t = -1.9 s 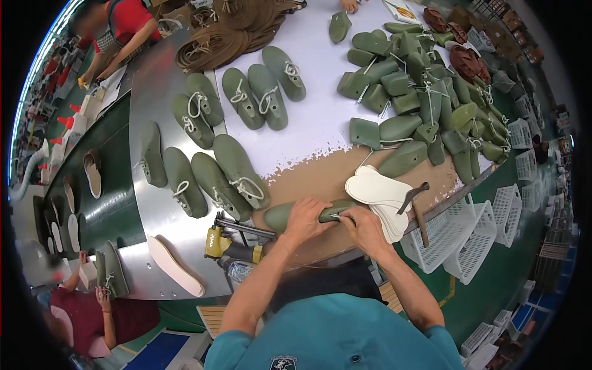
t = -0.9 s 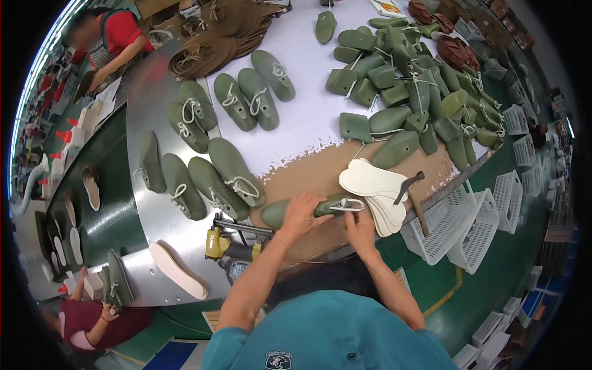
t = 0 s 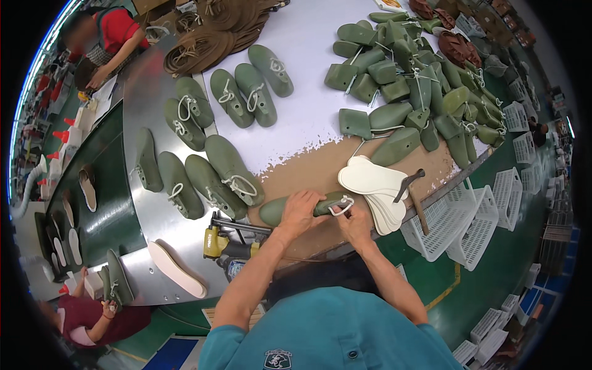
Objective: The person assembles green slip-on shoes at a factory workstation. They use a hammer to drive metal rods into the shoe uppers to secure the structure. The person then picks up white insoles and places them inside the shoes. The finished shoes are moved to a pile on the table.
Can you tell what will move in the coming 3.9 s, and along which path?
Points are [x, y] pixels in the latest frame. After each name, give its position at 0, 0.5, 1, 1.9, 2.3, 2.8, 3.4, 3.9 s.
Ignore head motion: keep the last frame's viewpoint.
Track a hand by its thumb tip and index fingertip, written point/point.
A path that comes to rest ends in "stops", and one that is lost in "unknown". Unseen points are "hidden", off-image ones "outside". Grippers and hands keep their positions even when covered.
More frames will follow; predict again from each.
green shoe last with white cord: [303, 207] [303, 208] [306, 207] [303, 208] [301, 211] [287, 163] [260, 152] [252, 142]
claw hammer with wooden handle: [414, 199] [414, 194] [381, 210] [379, 206] [372, 223] [430, 201] [424, 176] [424, 176]
left hand: [327, 215]/[324, 199] [330, 216]/[322, 198] [325, 214]/[320, 197] [324, 220]/[319, 204] [327, 219]/[322, 202] [295, 187]/[306, 170] [289, 190]/[283, 166] [293, 173]/[282, 167]
right hand: [335, 209]/[339, 209] [419, 211]/[424, 195] [386, 226]/[392, 207] [381, 228]/[386, 207] [373, 235]/[379, 218] [426, 216]/[433, 202] [410, 159]/[417, 152] [272, 73]/[268, 59]

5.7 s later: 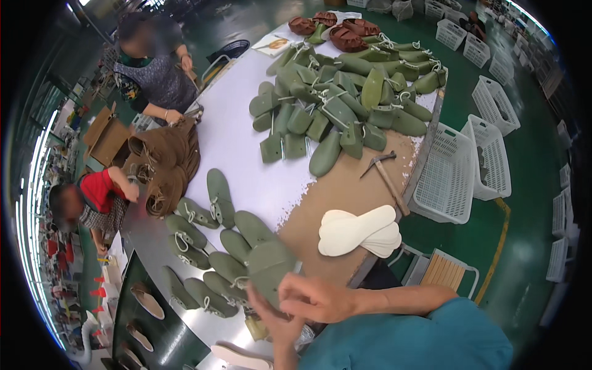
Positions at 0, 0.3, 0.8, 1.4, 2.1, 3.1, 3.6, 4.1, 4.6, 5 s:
green shoe last with white cord: [273, 270] [323, 274] [332, 281] [328, 264] [345, 270] [327, 277] stops
white insole with red print on one side: [357, 230] [357, 230] [345, 188] [340, 178] stops
thin metal rod: hidden hidden hidden [344, 278] [361, 264] [361, 258] [359, 254] [358, 251] hidden hidden
left hand: [304, 297]/[254, 278] [333, 294]/[324, 276] [333, 295]/[327, 282] [348, 283]/[337, 260] [355, 276]/[341, 247] [351, 272]/[336, 264] stops
right hand: [284, 305]/[285, 295] [326, 285]/[327, 279] [351, 235]/[347, 215] [353, 265]/[348, 271] [384, 241]/[366, 252] [369, 258]/[367, 254] [348, 266]/[349, 260] [368, 248]/[367, 245] [345, 262]/[345, 259] [346, 270]/[353, 266]

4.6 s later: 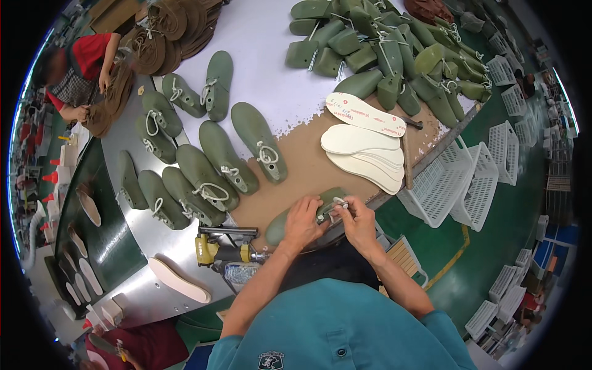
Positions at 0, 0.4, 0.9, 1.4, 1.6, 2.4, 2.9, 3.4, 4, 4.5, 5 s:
green shoe last with white cord: [305, 216] [307, 215] [306, 216] [306, 217] [305, 217] [311, 215] [309, 127] [264, 78] [240, 58] stops
green shoe last with white cord: hidden hidden hidden hidden hidden hidden hidden [313, 33] [313, 33] [319, 37] [317, 94]
claw hammer with wooden handle: [408, 153] [408, 153] [407, 147] [460, 166] [372, 223] [420, 183] [414, 157] [410, 157] [412, 152] stops
left hand: [328, 220]/[320, 203] [328, 220]/[320, 203] [327, 222]/[318, 205] [327, 221]/[319, 204] [327, 223]/[319, 206] [324, 224]/[323, 198] [317, 128]/[310, 105] [264, 87]/[281, 86] [283, 60]/[285, 44] [306, 52]/[296, 29] [320, 87]/[313, 84]
right hand: [337, 208]/[338, 204] [333, 216]/[341, 214] [409, 163]/[414, 148] [443, 192]/[445, 179] [390, 240]/[392, 221] [412, 207]/[412, 200] [416, 177]/[422, 163] [411, 177]/[418, 164] [396, 139]/[400, 128] [375, 166]/[374, 161] [355, 147]/[354, 138]

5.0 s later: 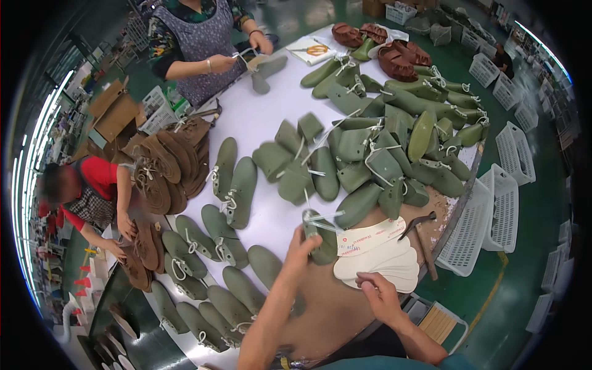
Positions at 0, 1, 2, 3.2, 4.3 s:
green shoe last with white cord: [320, 239] [360, 301] [339, 312] [347, 353] [341, 317]
thin metal rod: hidden [381, 272] [382, 304] [379, 369] [425, 320]
left hand: [320, 237]/[314, 223] [308, 258]/[312, 227] [364, 327]/[362, 319] [368, 344]/[362, 338] [366, 321]/[358, 308]
right hand: [361, 285]/[360, 273] [365, 299]/[358, 275] [363, 314]/[358, 305] outside [409, 327]/[406, 326]

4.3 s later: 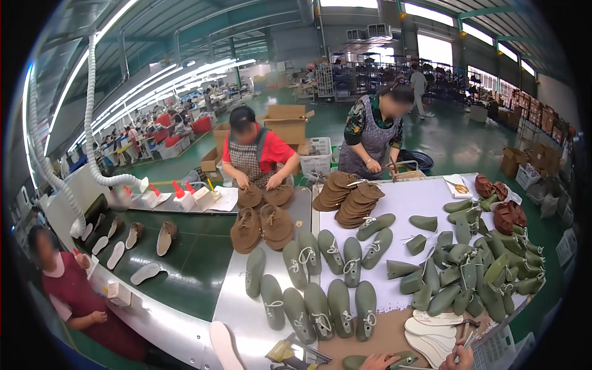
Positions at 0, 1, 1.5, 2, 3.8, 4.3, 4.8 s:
green shoe last with white cord: [379, 362] [369, 362] stops
claw hammer with wooden handle: [468, 337] [468, 337] [468, 337] [468, 337] outside outside outside
thin metal rod: [465, 344] [399, 369] hidden hidden hidden hidden hidden
left hand: outside/[398, 359] outside/[384, 360] stops
right hand: [453, 349]/[452, 347] outside [401, 358]/[404, 358] [395, 365]/[398, 364] outside outside outside

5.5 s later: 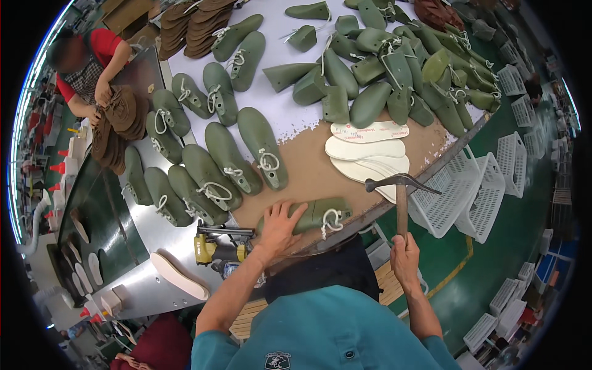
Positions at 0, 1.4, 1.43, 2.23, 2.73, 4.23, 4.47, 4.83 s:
green shoe last with white cord: [305, 216] [304, 236] [304, 234] [312, 195] [285, 152] [279, 141] stops
claw hammer with wooden handle: [401, 211] [354, 239] [354, 233] [413, 145] [418, 152] stops
green shoe last with white cord: [335, 105] [335, 105] [335, 105] [335, 105] [333, 99] [317, 111] [312, 113] [315, 124]
green shoe last with white cord: [310, 87] [310, 87] [310, 87] [310, 87] [310, 87] [330, 75] [325, 85] [339, 62]
left hand: [297, 237]/[305, 206] [298, 247]/[313, 233] [299, 247]/[312, 232] [326, 207]/[324, 187] [295, 163]/[280, 148] [325, 77]/[307, 71] [328, 81]/[305, 83] [356, 75]/[356, 74]
right hand: [397, 235]/[393, 245] [367, 254]/[375, 249] [367, 251]/[375, 246] [406, 156]/[416, 146] [327, 102]/[339, 88] [314, 127]/[317, 142] [311, 128]/[311, 144] [301, 141]/[307, 155]

